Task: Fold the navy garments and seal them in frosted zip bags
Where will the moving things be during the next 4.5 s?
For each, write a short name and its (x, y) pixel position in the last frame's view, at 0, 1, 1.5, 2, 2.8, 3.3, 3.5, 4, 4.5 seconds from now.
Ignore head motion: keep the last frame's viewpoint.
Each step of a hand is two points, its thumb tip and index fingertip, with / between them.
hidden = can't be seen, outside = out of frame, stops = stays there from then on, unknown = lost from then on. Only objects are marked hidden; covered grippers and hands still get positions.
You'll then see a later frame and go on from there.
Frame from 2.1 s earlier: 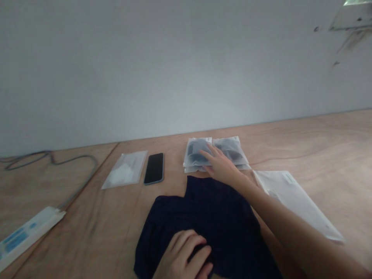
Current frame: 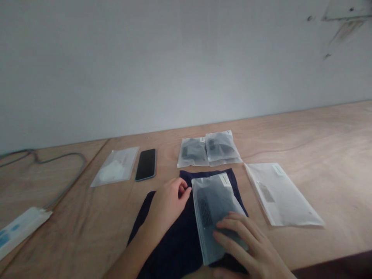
frosted zip bag: (218, 216) (216, 214) (239, 199) (282, 189) (286, 191) stops
navy garment: (218, 215) (180, 224) (195, 214) (221, 209) (200, 222) (197, 221) (182, 224) (198, 220) (202, 212)
left hand: (190, 190)/(189, 192) (165, 218)/(162, 218) (175, 210)/(174, 214) (225, 224)/(226, 209) (174, 242)/(179, 228) (188, 243)/(195, 237) (138, 249)/(131, 236) (174, 214)/(182, 202) (178, 172)/(180, 168)
right hand: (220, 254)/(215, 236) (220, 228)/(212, 203) (255, 206)/(238, 191) (277, 194)/(265, 183) (182, 193)/(178, 196) (186, 194)/(182, 193) (158, 200)/(152, 196) (232, 207)/(224, 193) (233, 172)/(226, 167)

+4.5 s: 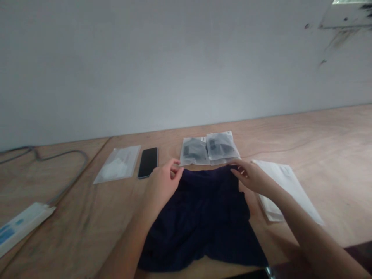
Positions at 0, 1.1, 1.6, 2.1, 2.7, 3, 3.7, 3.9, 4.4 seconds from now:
frosted zip bag: (222, 146) (222, 146) (222, 146) (219, 145) (229, 194) (232, 195) (228, 207) (227, 205) (221, 205)
navy garment: (203, 208) (200, 219) (201, 214) stops
navy garment: (221, 146) (221, 146) (221, 146) (218, 145) (228, 194) (231, 194) (227, 207) (226, 206) (220, 205)
left hand: (181, 169)/(182, 166) (177, 252)/(186, 225) (186, 252)/(186, 210) (195, 241)/(205, 227) (204, 223)/(212, 229) (222, 222)/(219, 239) (203, 171)/(199, 179) (195, 177)/(195, 181) (211, 209)/(208, 214)
right hand: (233, 170)/(227, 166) (235, 228)/(225, 212) (215, 229)/(205, 197) (225, 155)/(215, 144) (235, 225)/(217, 217) (231, 229)/(222, 230) (231, 239)/(221, 248) (225, 245)/(224, 237) (232, 206)/(226, 189)

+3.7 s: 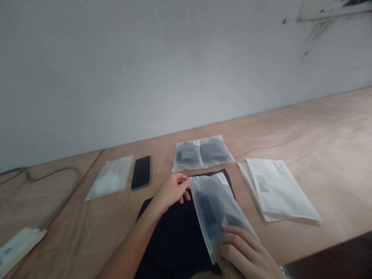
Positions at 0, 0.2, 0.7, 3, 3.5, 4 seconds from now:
frosted zip bag: (220, 215) (216, 214) (214, 213) (279, 188) stops
navy garment: (219, 215) (216, 214) (212, 212) (195, 222) (188, 224) (186, 227)
left hand: (195, 178)/(192, 185) (188, 184)/(189, 188) (205, 217)/(203, 222) unknown
right hand: (226, 248)/(215, 259) (218, 257)/(217, 248) (226, 212)/(219, 195) (187, 194)/(175, 197) (168, 196)/(165, 197) (178, 188)/(170, 183)

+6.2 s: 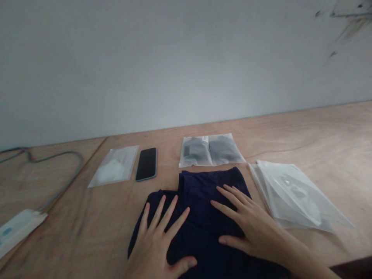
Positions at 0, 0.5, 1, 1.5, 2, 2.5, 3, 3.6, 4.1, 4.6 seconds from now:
frosted zip bag: (195, 151) (208, 167) (229, 192) (238, 207) (246, 209) (238, 225) (233, 223) (239, 222) (283, 203) (305, 196)
black garment: (195, 150) (208, 166) (229, 192) (236, 207) (245, 210) (240, 227) (233, 221) (238, 221) (244, 215) (252, 219)
left hand: (193, 259)/(189, 211) (203, 253)/(211, 226) (203, 249)/(210, 226) (223, 243)/(228, 256) (231, 227)/(224, 238) (205, 177)/(202, 186) (212, 223)/(212, 230) (227, 222)/(221, 215) (219, 221)/(221, 225) (251, 243)/(258, 229)

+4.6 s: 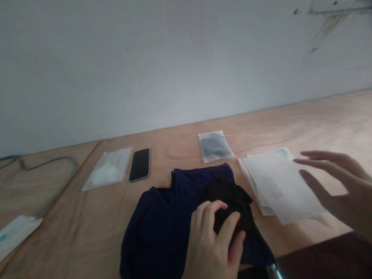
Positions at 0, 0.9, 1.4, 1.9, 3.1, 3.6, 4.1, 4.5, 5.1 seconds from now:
black garment: (230, 208) (199, 218) (195, 219) (182, 221) (198, 203) (196, 212) (194, 222) stops
left hand: (233, 231)/(239, 217) (169, 246)/(170, 229) (172, 244)/(176, 235) unknown
right hand: (303, 175)/(295, 160) (194, 189)/(180, 193) (173, 192)/(169, 194) (191, 192)/(183, 186) (240, 200)/(239, 198) unknown

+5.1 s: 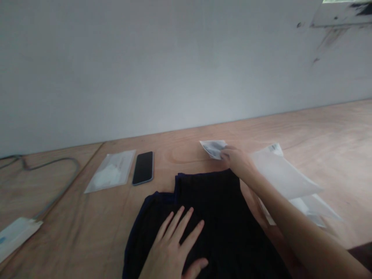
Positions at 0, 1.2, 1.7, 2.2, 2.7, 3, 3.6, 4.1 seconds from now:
frosted zip bag: (216, 150) (231, 215) (230, 215) (233, 218) (232, 214) (233, 211) (233, 207) (283, 182)
navy garment: (216, 150) (229, 214) (229, 214) (232, 217) (229, 213) (230, 210) (223, 205) (238, 219)
left hand: (200, 257)/(207, 223) (198, 182)/(197, 185) (200, 180)/(200, 185) (205, 221)/(206, 229) unknown
right hand: (223, 155)/(221, 158) (206, 178)/(205, 179) (203, 175)/(204, 179) (203, 174)/(205, 177) (207, 169)/(208, 172) (228, 188)/(224, 177) (238, 199)/(230, 184) (286, 174)/(278, 162)

